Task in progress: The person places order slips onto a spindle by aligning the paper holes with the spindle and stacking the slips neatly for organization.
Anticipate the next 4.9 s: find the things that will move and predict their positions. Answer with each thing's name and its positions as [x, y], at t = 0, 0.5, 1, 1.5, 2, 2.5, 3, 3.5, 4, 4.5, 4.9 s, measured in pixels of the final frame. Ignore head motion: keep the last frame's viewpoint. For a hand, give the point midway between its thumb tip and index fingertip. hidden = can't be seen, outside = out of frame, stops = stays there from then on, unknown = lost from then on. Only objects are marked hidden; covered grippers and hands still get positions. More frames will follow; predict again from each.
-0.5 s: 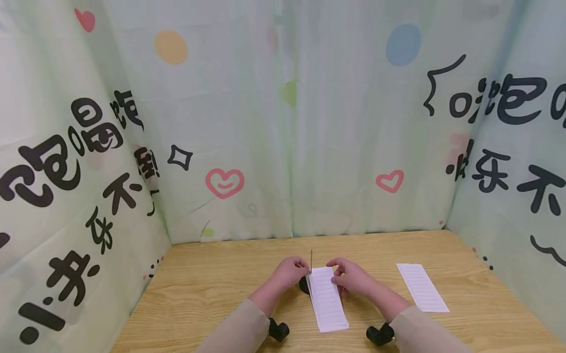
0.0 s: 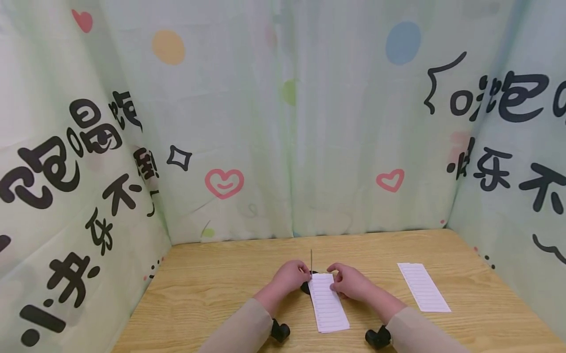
white lined order slip: [424, 287] [424, 287] [424, 287] [424, 287] [424, 287] [424, 286] [423, 284] [423, 286] [417, 288] [399, 283] [375, 278]
right hand: [336, 277] [339, 275] [361, 273] [385, 271] [407, 270] [421, 266] [421, 268] [423, 270] [426, 266] [408, 259] [384, 254]

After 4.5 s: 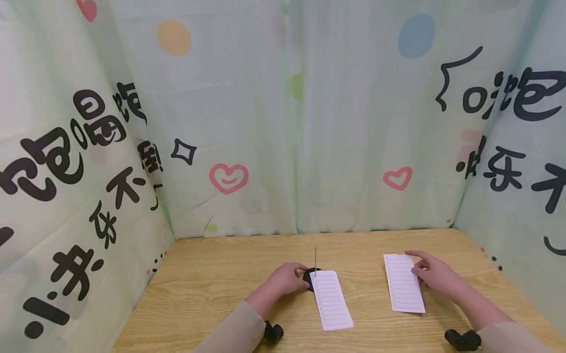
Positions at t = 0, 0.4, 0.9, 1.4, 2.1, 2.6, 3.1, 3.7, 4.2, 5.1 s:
white lined order slip: [404, 283] [380, 278] [349, 272] [337, 271] [333, 271] [334, 271] [332, 272] [332, 272] [330, 273] [332, 278]
left hand: [315, 275] [316, 276] [316, 276] [315, 274] [315, 244] [326, 240] [325, 244] [324, 245] [321, 243] [320, 249]
right hand: [414, 259] [389, 253] [361, 246] [350, 244] [345, 245] [345, 245] [344, 246] [343, 246] [341, 246] [340, 252]

